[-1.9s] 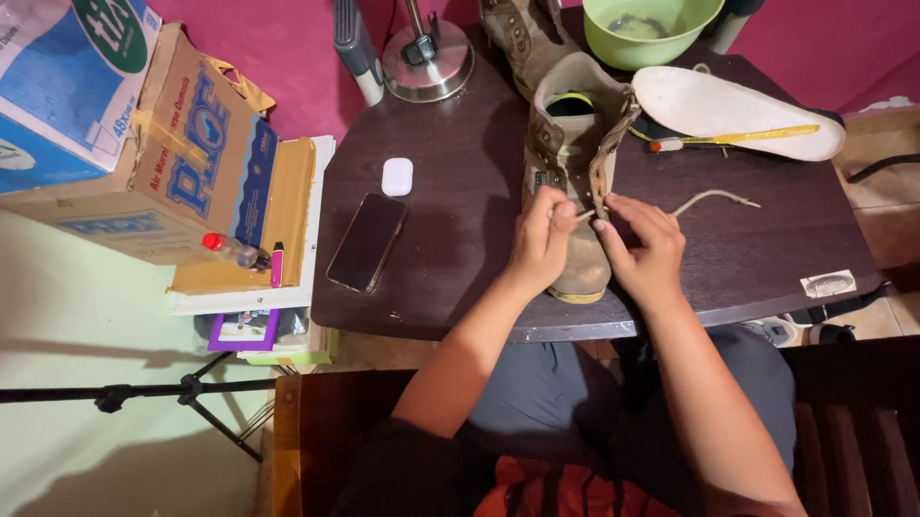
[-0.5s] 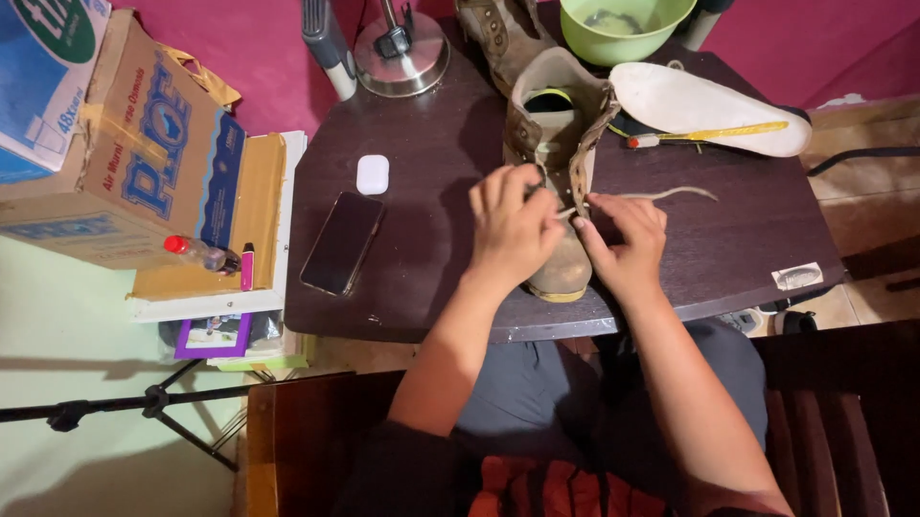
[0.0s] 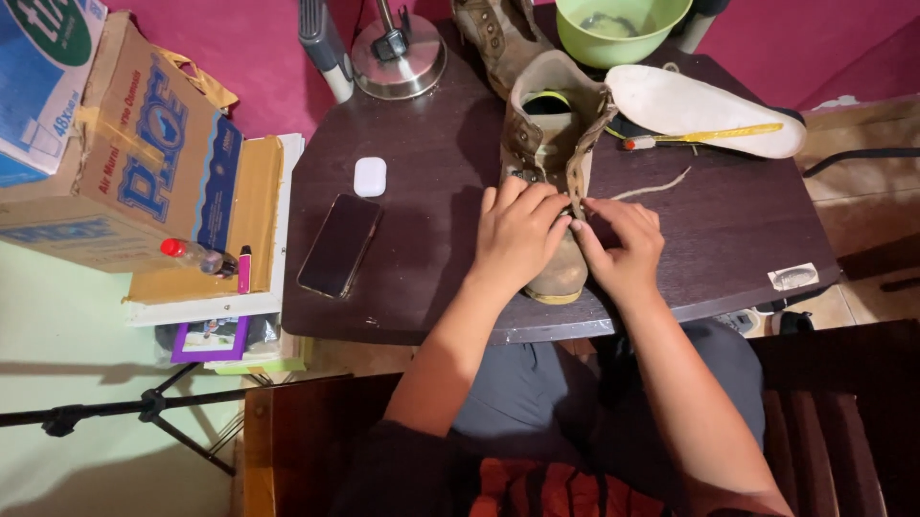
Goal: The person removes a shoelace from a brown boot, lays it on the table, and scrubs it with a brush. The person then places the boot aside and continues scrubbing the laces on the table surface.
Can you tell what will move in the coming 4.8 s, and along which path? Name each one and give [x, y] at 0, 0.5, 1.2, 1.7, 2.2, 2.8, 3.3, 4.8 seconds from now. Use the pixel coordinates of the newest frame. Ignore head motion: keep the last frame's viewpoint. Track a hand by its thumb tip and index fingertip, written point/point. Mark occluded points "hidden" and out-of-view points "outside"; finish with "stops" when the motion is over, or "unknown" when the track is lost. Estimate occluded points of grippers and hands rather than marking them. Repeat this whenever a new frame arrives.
brown boot: [555, 168] [552, 173] [550, 174] [551, 172] [550, 172] [549, 172] [546, 171] [487, 140]
beige shoelace: [566, 213] [547, 215] [536, 195] [556, 217] [515, 215] [499, 245] [430, 321] [444, 325]
left hand: [567, 219]/[566, 203] [521, 214]/[521, 225] [513, 207]/[515, 190] [551, 221]/[542, 219] [500, 206]/[498, 204] [498, 278]/[496, 269] [422, 303]/[415, 322] [453, 292]/[423, 273]
right hand: [574, 223]/[585, 204] [575, 225]/[586, 204] [573, 224]/[596, 206] [573, 224]/[596, 205] [574, 224]/[597, 204] [581, 222]/[598, 199] [553, 215]/[590, 190] [537, 264]/[557, 216]

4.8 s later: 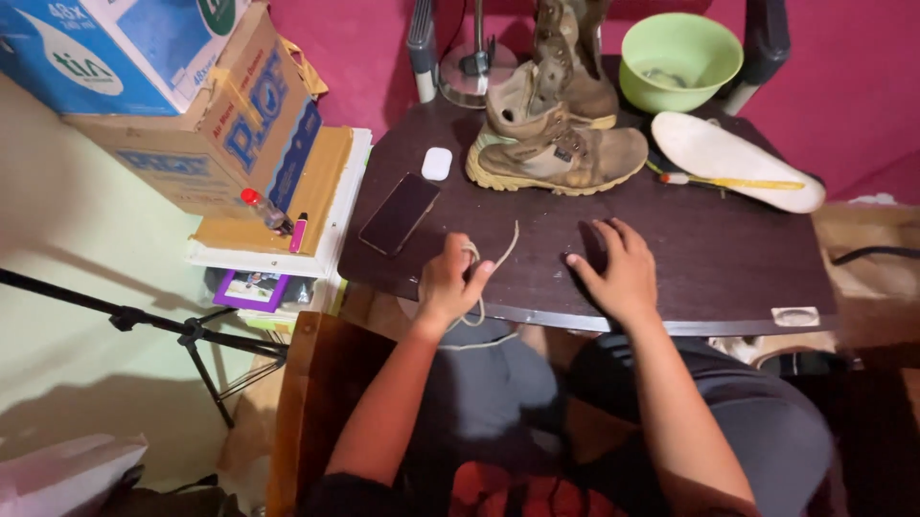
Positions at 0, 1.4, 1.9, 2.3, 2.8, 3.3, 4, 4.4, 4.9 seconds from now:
beige shoelace: [477, 294] [622, 222] [564, 242] [556, 257] [524, 207] [523, 233] [524, 232] [495, 245] [494, 245]
yellow toothbrush: [730, 182] [730, 182] [730, 182] [730, 182] [730, 182] [730, 182] [730, 182] [716, 189] [781, 66]
left hand: [492, 266]/[468, 247] [548, 238]/[561, 243] [440, 228]/[435, 245] [473, 231]/[476, 237] [506, 208]/[519, 183] [479, 226]/[476, 240] [509, 251]/[518, 235] [556, 273]/[579, 260] [569, 281]/[574, 258]

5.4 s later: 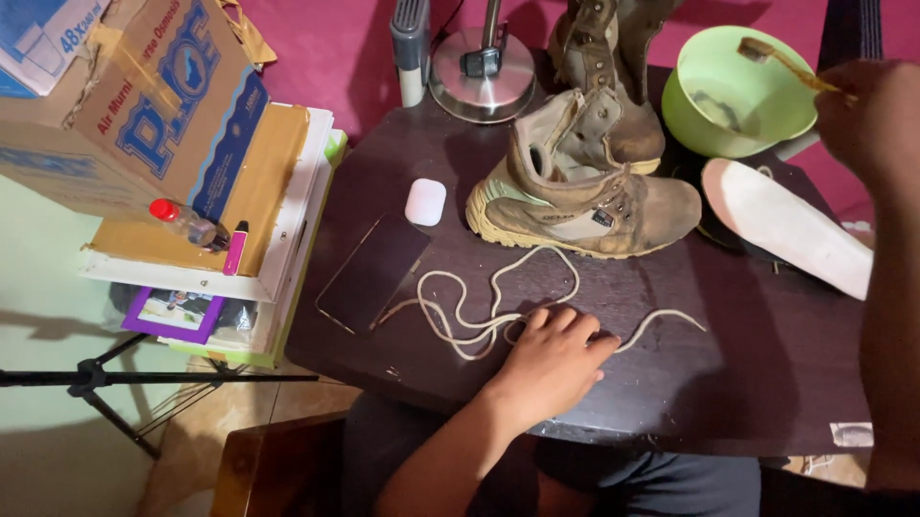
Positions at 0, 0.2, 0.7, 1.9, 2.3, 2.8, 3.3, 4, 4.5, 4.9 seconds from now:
yellow toothbrush: [798, 70] [769, 91] [872, 55] [689, 362] [651, 368] [654, 375] [679, 369] [721, 355] [722, 358] [706, 344]
left hand: [596, 376]/[609, 345] [598, 374]/[612, 345] [599, 376]/[613, 353] [607, 387]/[612, 363] [611, 395]/[615, 359] stops
right hand: [824, 95]/[809, 78] [800, 104]/[800, 98] [879, 119]/[860, 99] [714, 420]/[696, 380] [712, 419]/[690, 381] [717, 436]/[695, 388] [722, 420]/[706, 382] [742, 416]/[732, 378] [746, 420]/[729, 382] [733, 395]/[725, 362]

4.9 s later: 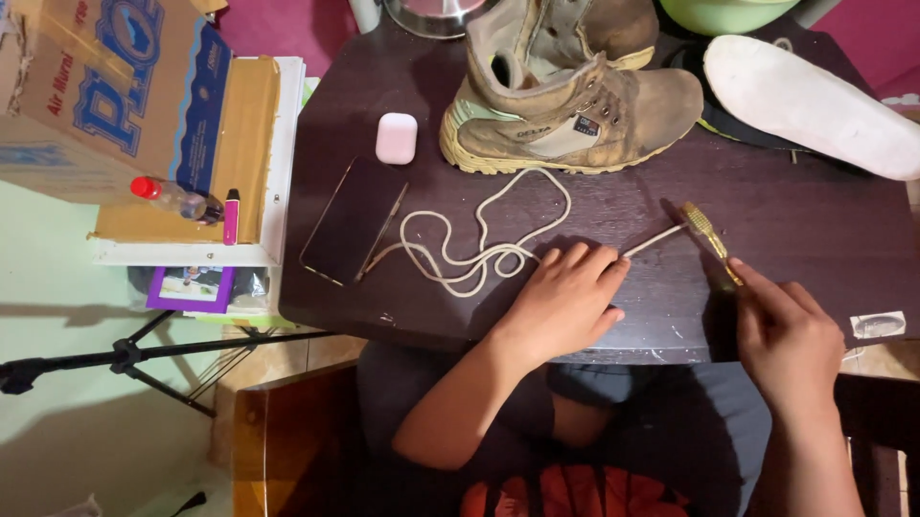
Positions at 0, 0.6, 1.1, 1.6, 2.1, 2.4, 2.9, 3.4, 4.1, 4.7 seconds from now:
yellow toothbrush: [717, 246] [696, 211] [687, 211] [679, 272] [674, 276] [706, 256] [698, 262] [683, 268] [662, 287] [707, 267]
left hand: [618, 314]/[623, 262] [622, 305]/[615, 271] [619, 296]/[604, 271] [621, 300]/[604, 271] [621, 302]/[614, 267] [594, 286]/[608, 280] [589, 287]/[598, 286] stops
right hand: [749, 294]/[740, 262] [705, 240]/[721, 236] [710, 238]/[718, 241] [719, 321]/[712, 283] [721, 326]/[702, 285] [735, 321]/[711, 274] [727, 315]/[708, 280] [725, 322]/[705, 289] [733, 330]/[711, 294] [740, 323]/[718, 283]

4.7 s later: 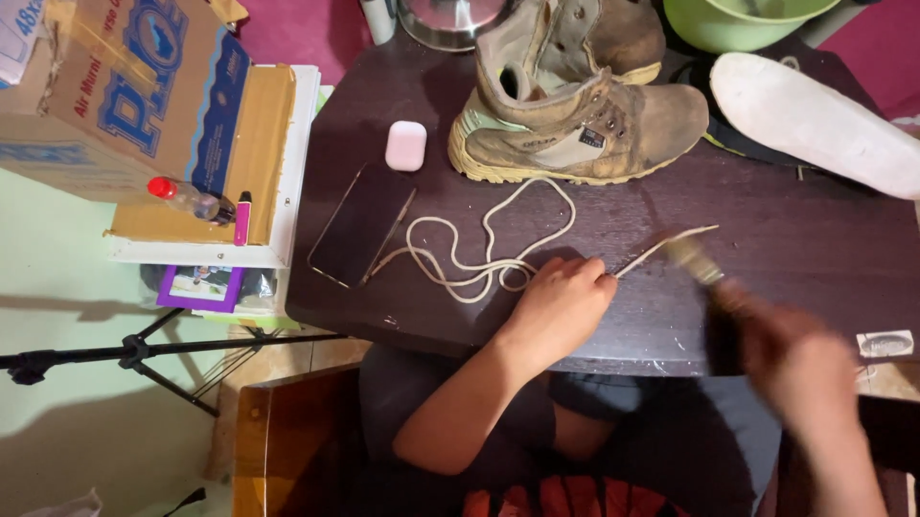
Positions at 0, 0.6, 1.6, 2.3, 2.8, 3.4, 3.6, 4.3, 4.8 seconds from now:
yellow toothbrush: [710, 277] [739, 250] [712, 268] [705, 281] [744, 264] [695, 282] [733, 252] [762, 146] [738, 259]
left hand: [588, 294]/[596, 295] [588, 294]/[596, 296] [592, 294]/[605, 287] [586, 293]/[607, 290] [585, 290]/[609, 287] [589, 293]/[625, 278] [600, 294]/[631, 276] [662, 321]/[651, 280] [694, 321]/[676, 286]
right hand: [743, 334]/[722, 293] [761, 315]/[744, 277] [739, 330]/[721, 293] [748, 332]/[734, 294] [759, 319]/[752, 283] [743, 329]/[729, 297] [761, 308]/[754, 270] [807, 191]/[785, 182] [800, 309]/[773, 272]

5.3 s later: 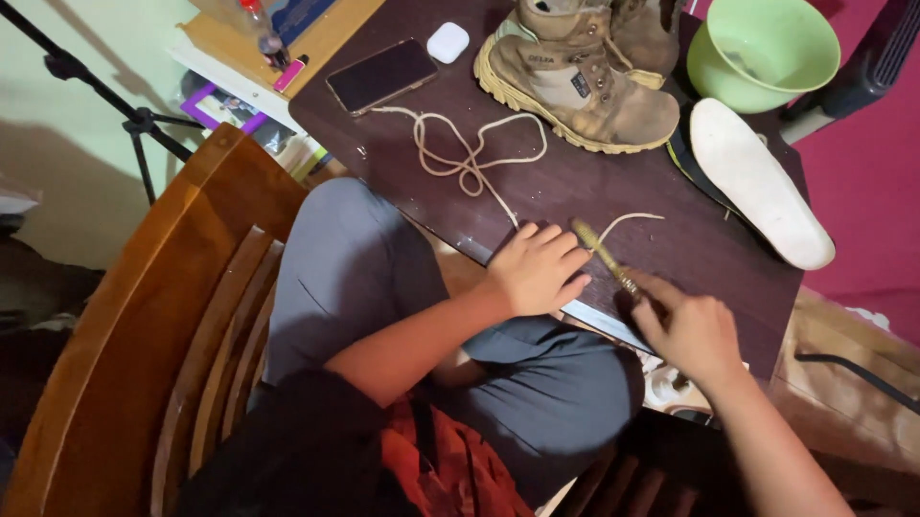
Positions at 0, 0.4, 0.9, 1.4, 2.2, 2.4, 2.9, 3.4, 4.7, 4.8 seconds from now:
yellow toothbrush: [611, 264] [662, 244] [689, 249] [664, 260] [670, 249] [666, 253] [653, 269] [639, 266] [659, 255] [643, 262]
left hand: [587, 276]/[581, 258] [586, 276]/[579, 260] [586, 275]/[582, 260] [588, 274]/[588, 254] [588, 276]/[594, 249] stops
right hand: [647, 300]/[638, 268] [676, 294]/[674, 265] [692, 299]/[703, 269] [680, 309]/[678, 283] [680, 301]/[685, 276] [678, 304]/[683, 279] [673, 311]/[669, 284] [664, 306]/[665, 278] [677, 293]/[674, 265] [669, 298]/[667, 268]

